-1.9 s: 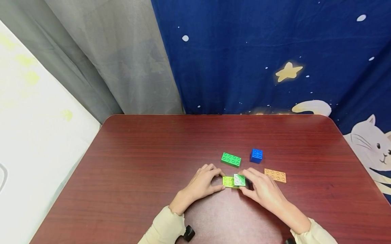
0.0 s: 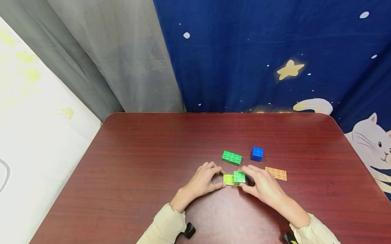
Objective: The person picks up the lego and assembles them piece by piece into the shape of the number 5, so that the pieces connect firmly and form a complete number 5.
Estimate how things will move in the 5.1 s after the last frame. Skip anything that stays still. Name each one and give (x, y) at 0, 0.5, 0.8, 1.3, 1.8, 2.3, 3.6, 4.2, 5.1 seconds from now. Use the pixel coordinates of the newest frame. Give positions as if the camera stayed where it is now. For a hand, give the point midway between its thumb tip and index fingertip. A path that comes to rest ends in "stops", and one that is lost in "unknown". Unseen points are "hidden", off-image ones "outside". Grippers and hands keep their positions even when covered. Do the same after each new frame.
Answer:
right hand: (236, 179) (236, 180) (236, 180) (236, 181) (235, 182) (235, 182) (236, 182) (236, 182) (249, 179)

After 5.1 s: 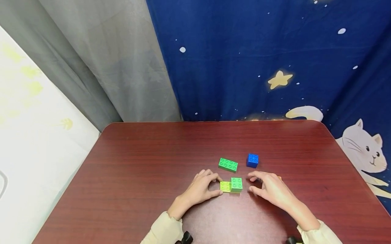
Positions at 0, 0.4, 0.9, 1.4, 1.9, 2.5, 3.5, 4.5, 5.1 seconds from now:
green rectangular brick: (229, 165) (229, 165) (229, 165) (230, 164) (226, 165) (231, 174) (232, 180) stops
left hand: (219, 189) (218, 187) (216, 168) (223, 162) (218, 165) (222, 174) (223, 181) stops
right hand: (245, 184) (248, 183) (255, 184) (253, 186) (252, 186) (242, 191) (235, 182) stops

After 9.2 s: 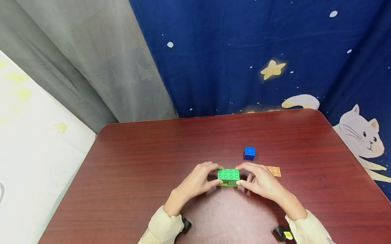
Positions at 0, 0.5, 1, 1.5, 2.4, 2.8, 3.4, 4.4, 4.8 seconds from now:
blue square brick: (249, 153) (249, 153) (249, 153) (249, 153) (249, 153) (249, 153) (251, 153) (231, 150) (223, 150)
left hand: (220, 177) (220, 177) (220, 178) (220, 178) (217, 163) (229, 153) (249, 153) (228, 150) (218, 150)

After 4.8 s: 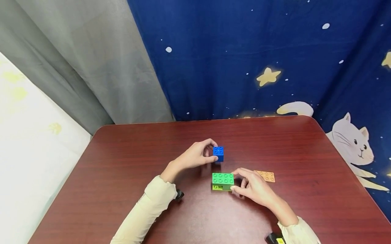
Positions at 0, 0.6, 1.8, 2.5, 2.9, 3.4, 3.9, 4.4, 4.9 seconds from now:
blue square brick: (218, 154) (218, 164) (218, 173) stops
left hand: (214, 154) (214, 164) (213, 175) (213, 177) (213, 177) (213, 169) (217, 168) (218, 171) (220, 172)

